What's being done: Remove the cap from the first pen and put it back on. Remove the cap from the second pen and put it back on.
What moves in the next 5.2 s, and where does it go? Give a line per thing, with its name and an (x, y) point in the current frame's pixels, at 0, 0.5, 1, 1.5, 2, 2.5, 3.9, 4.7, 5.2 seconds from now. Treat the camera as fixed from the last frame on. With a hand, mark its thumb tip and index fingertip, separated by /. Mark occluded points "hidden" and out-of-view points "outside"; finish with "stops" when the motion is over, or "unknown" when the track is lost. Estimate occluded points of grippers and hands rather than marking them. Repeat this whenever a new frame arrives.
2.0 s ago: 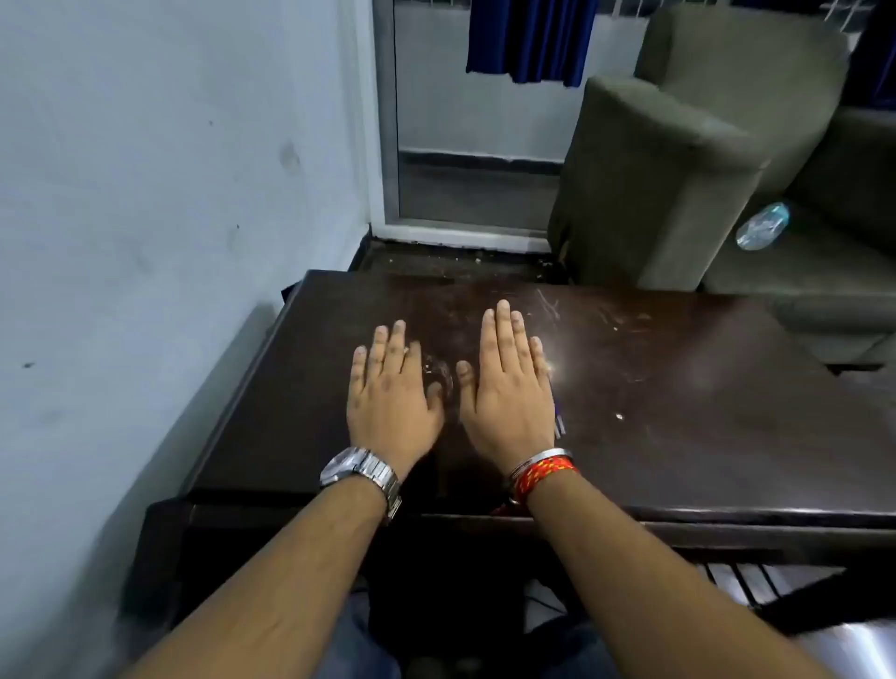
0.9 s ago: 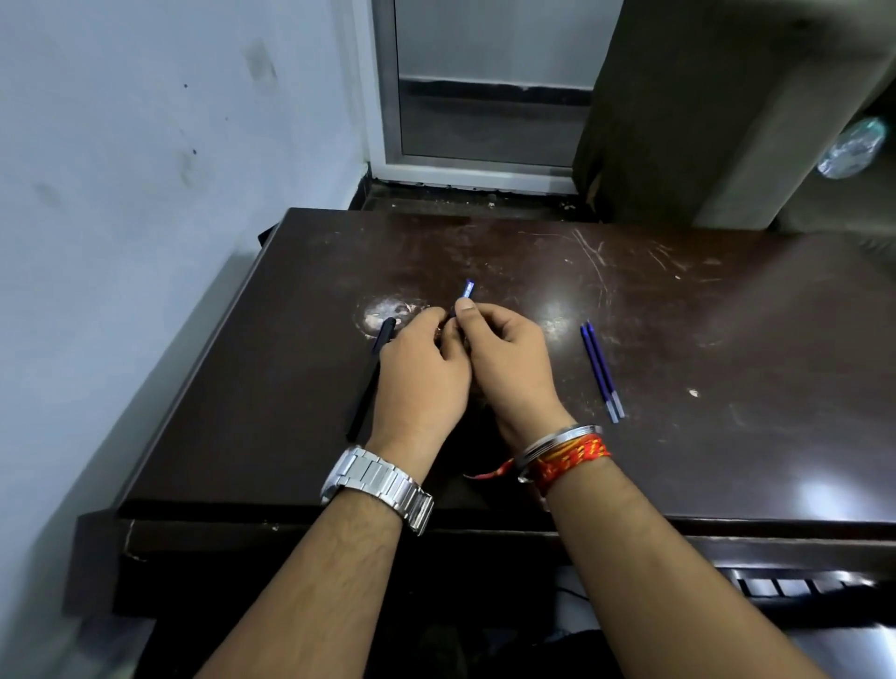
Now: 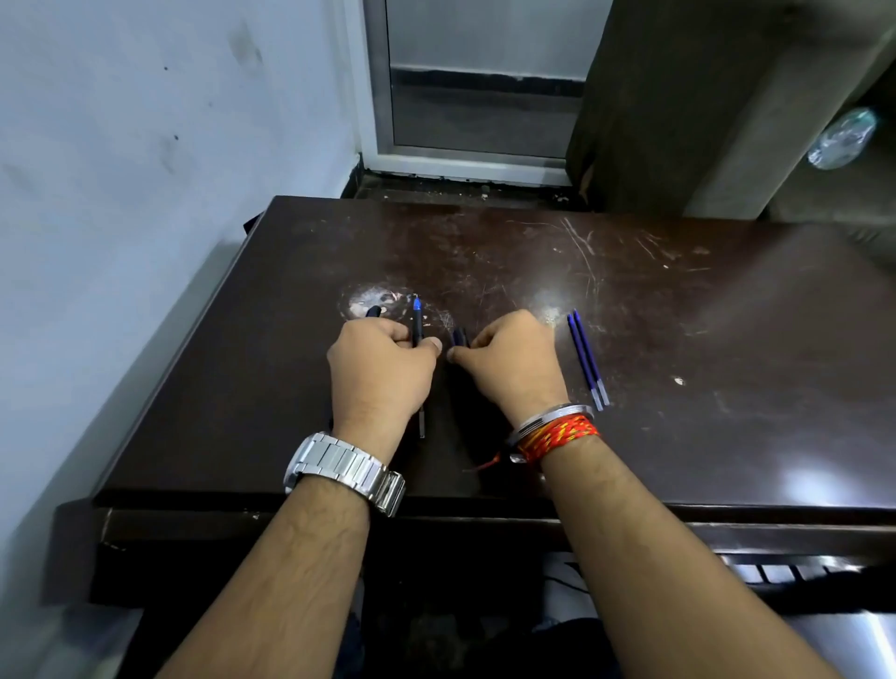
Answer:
black pen barrel: (419, 367) (446, 347) (443, 347) (449, 335) (450, 343) (446, 335) (425, 342) (451, 339) hidden
black pen grip with blue tip: (417, 316) (448, 301) (446, 297) (455, 294) (450, 299) (451, 297) hidden hidden (505, 355)
blue ink refill: hidden hidden hidden hidden hidden hidden (432, 315) (469, 299) (414, 336)
left hand: (435, 335)/(423, 358) (450, 335)/(448, 342) (447, 335)/(443, 326) (453, 334)/(432, 316) (446, 331)/(428, 315) (448, 330)/(425, 314) (426, 341)/(419, 326) (457, 333)/(458, 342) (396, 371)/(388, 358)
right hand: (452, 343)/(472, 355) (428, 303)/(436, 325) (430, 290)/(441, 313) (457, 297)/(462, 283) (432, 306)/(460, 296) (455, 304)/(464, 288) (481, 306)/(487, 336) (460, 286)/(457, 313) (514, 296)/(509, 318)

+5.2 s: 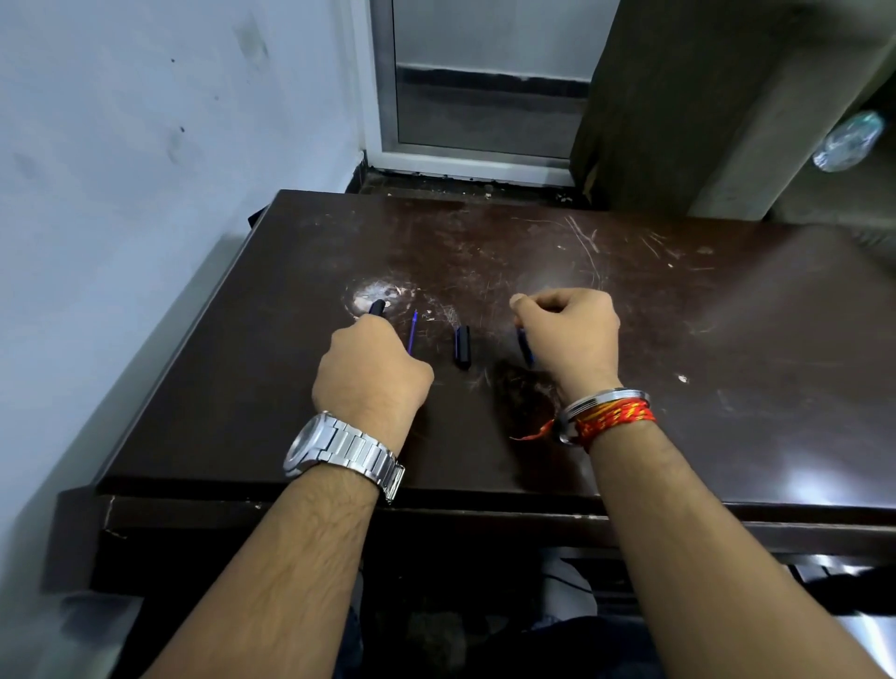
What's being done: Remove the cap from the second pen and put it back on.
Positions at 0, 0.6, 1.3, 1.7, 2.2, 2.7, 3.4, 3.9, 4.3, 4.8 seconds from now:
black pen barrel: hidden hidden hidden (437, 318) (460, 327) (490, 331) (500, 335) (486, 324) (487, 328) (492, 331)
black pen grip with blue tip: (524, 346) (524, 346) (524, 346) (524, 346) (524, 346) (524, 346) (543, 333) (553, 326) (554, 254) (550, 244)
blue ink refill: hidden hidden hidden (571, 326) (559, 327) (539, 294) (546, 260) (504, 283) (506, 290) (513, 293)
left hand: (399, 364)/(391, 351) (409, 356)/(405, 350) (430, 346)/(425, 339) (445, 310)/(448, 282) (480, 330)/(464, 293) (506, 336)/(500, 307) (513, 346)/(513, 324) (497, 329)/(495, 306) (500, 336)/(503, 319) (507, 340)/(512, 325)
right hand: (519, 291)/(513, 313) (533, 333)/(537, 330) (540, 326)/(545, 334) (570, 337)/(586, 332) (566, 337)/(574, 338) (539, 268)/(526, 280) (544, 246)/(534, 251) (537, 323)/(538, 334) (533, 275)/(520, 260) (520, 262)/(515, 251)

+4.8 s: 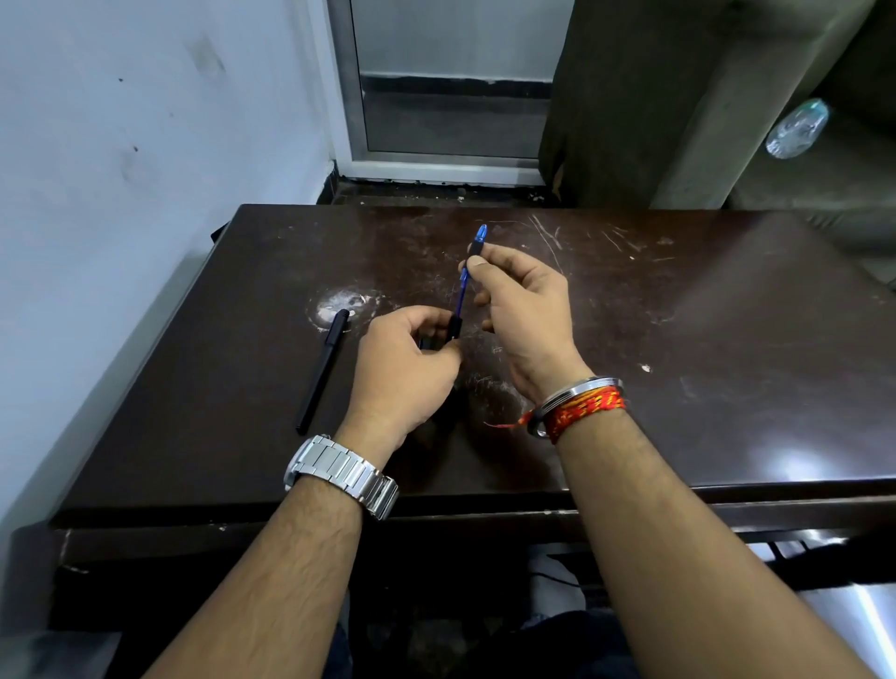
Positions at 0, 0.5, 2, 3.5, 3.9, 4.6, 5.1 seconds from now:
black pen grip with blue tip: (477, 244) (453, 265) (454, 278) (452, 278) (457, 276) (441, 280) (437, 283)
left hand: (467, 342)/(471, 325) (452, 329)/(456, 306) (458, 334)/(432, 306) (457, 328)/(457, 328) (462, 322)/(464, 318) (457, 324)/(449, 324) (453, 324)/(443, 323)
right hand: (476, 263)/(470, 252) (450, 284)/(450, 281) (442, 291)/(444, 286) (440, 293)/(438, 289) (447, 289)/(441, 292) (509, 287)/(499, 310) (515, 337)/(515, 330)

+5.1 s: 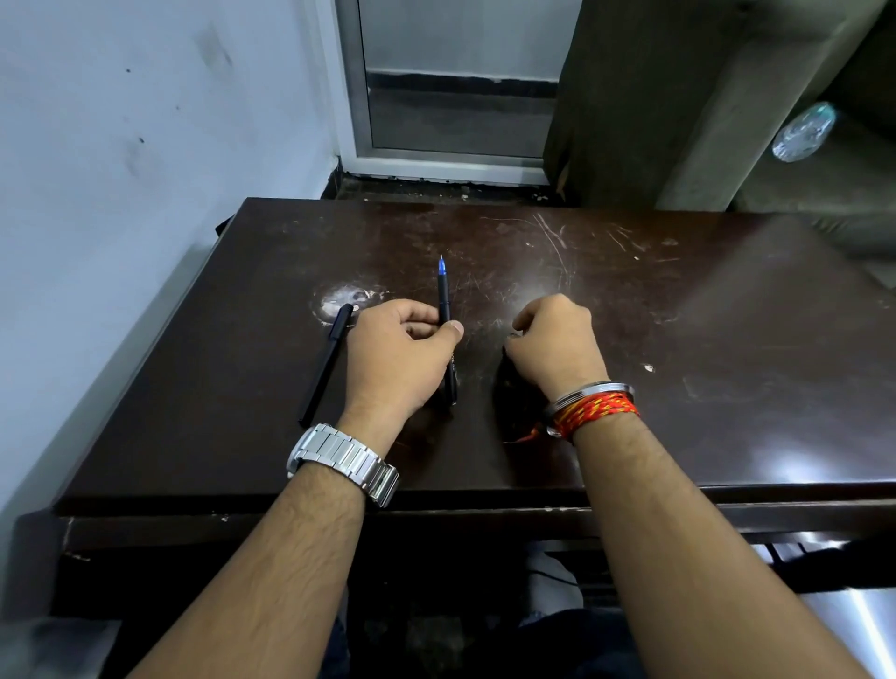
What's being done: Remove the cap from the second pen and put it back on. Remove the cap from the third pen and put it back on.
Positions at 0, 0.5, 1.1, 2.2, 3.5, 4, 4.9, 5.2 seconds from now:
black pen barrel: (447, 336) (434, 334) (396, 318) (438, 315) (462, 325) (460, 324) (443, 331) (439, 327)
black pen cap with blue clip: hidden hidden hidden (478, 281) (506, 247) (513, 244) (453, 285) (436, 274)
black pen grip with blue tip: (442, 279) (427, 275) (406, 279) (450, 275) (479, 294) (476, 295) hidden hidden
left hand: (458, 320)/(448, 319) (444, 316)/(436, 313) (413, 317)/(407, 338) (445, 331)/(464, 330) (464, 340)/(492, 327) (457, 339)/(488, 335) (429, 328)/(438, 316) (431, 318)/(429, 308)
right hand: (518, 335)/(518, 328) (537, 332)/(534, 330) (519, 326)/(518, 312) (472, 267)/(473, 271) (509, 243)/(509, 235) (518, 241)/(517, 234) (453, 285)/(438, 267) (439, 288)/(430, 266)

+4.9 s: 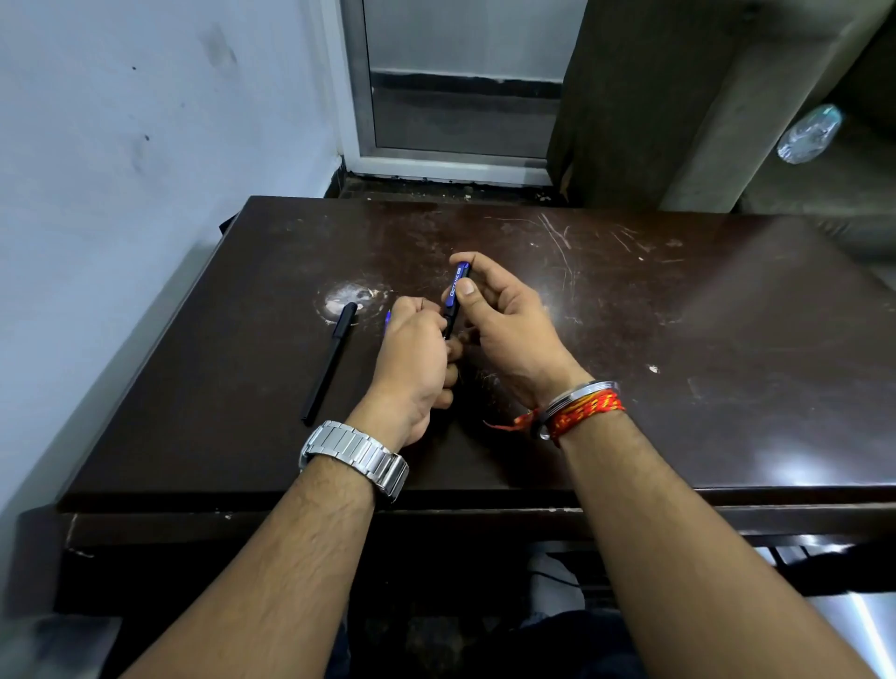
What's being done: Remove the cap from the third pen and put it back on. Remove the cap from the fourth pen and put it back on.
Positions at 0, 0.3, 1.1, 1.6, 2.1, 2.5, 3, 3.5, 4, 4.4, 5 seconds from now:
black pen barrel: (448, 330) (444, 326) (511, 346) (515, 356) hidden hidden hidden hidden (513, 326) (513, 326) hidden
black pen cap with blue clip: (458, 284) (441, 273) (507, 308) (507, 314) (507, 304) (507, 304) (507, 304) (507, 304) (507, 304) (507, 304) hidden
black pen barrel: (329, 364) (329, 364) (329, 364) (329, 364) (339, 338) (404, 304) (439, 303) (390, 322) (355, 328) (354, 323) (440, 319)
black pen cap with blue clip: (344, 321) (344, 321) (344, 321) (344, 321) (348, 316) (419, 274) (472, 265) (493, 259) (447, 335) (454, 340) (454, 340)
black pen grip with blue tip: hidden hidden hidden hidden hidden hidden hidden (401, 304) (364, 311) (363, 303) (455, 279)
left hand: (433, 327)/(443, 315) (436, 317)/(434, 307) (429, 324)/(427, 322) (411, 339)/(413, 331) (346, 346)/(338, 344) (403, 297)/(408, 299) (448, 288)/(468, 316) (423, 338)/(399, 350) (364, 355)/(356, 355) (384, 332)/(362, 348) (450, 319)/(446, 332)
right hand: (458, 284)/(444, 266) (444, 287)/(435, 265) (511, 318)/(518, 321) (525, 306)/(530, 318) (502, 303)/(501, 322) (428, 282)/(423, 307) (453, 265)/(437, 292) (481, 250)/(468, 285) (432, 332)/(464, 346) (426, 325)/(471, 348) (439, 270)/(445, 292)

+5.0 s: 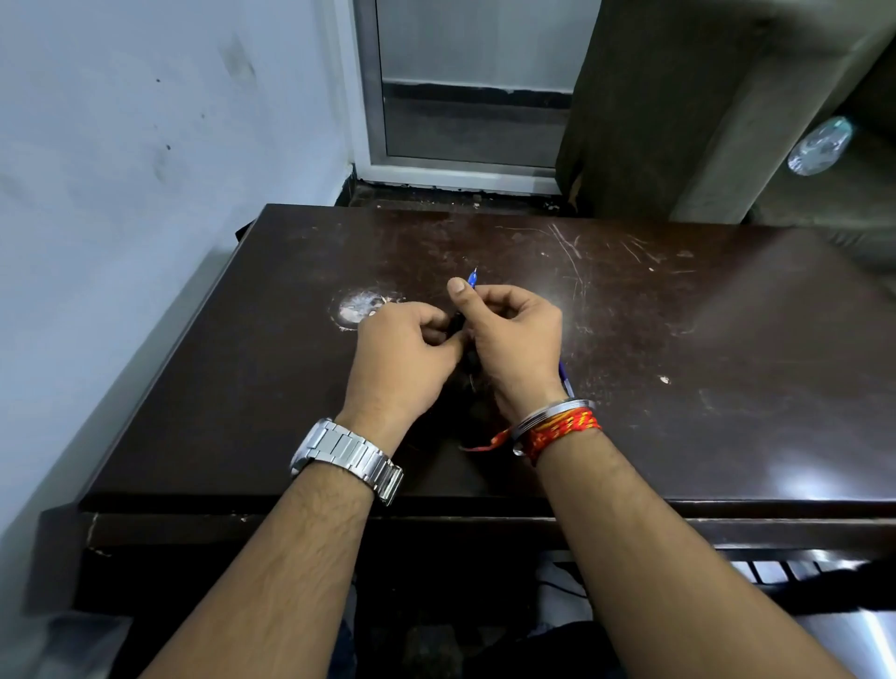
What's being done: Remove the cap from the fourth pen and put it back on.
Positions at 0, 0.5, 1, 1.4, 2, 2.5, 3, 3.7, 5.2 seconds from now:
black pen barrel: (455, 328) (453, 329) (453, 325) (452, 326) (454, 328) (460, 332) (410, 321) (422, 324) (355, 327)
black pen grip with blue tip: (469, 288) (461, 290) (460, 288) (460, 287) (463, 287) (486, 275) (483, 317) hidden hidden
blue ink refill: hidden hidden hidden hidden hidden (469, 310) (417, 286) (431, 292) (376, 337)
left hand: (463, 328)/(459, 340) (455, 334)/(451, 355) (460, 332)/(464, 341) (455, 331)/(455, 349) (458, 334)/(461, 350) (464, 335)/(474, 350) (420, 304)/(428, 331) (433, 310)/(441, 331) (362, 360)/(355, 359)
right hand: (454, 280)/(459, 301) (440, 290)/(461, 295) (460, 282)/(467, 276) (448, 289)/(462, 279) (449, 285)/(475, 275) (486, 284)/(499, 263) (483, 323)/(480, 316) (486, 301)/(476, 318) (490, 281)/(480, 304)

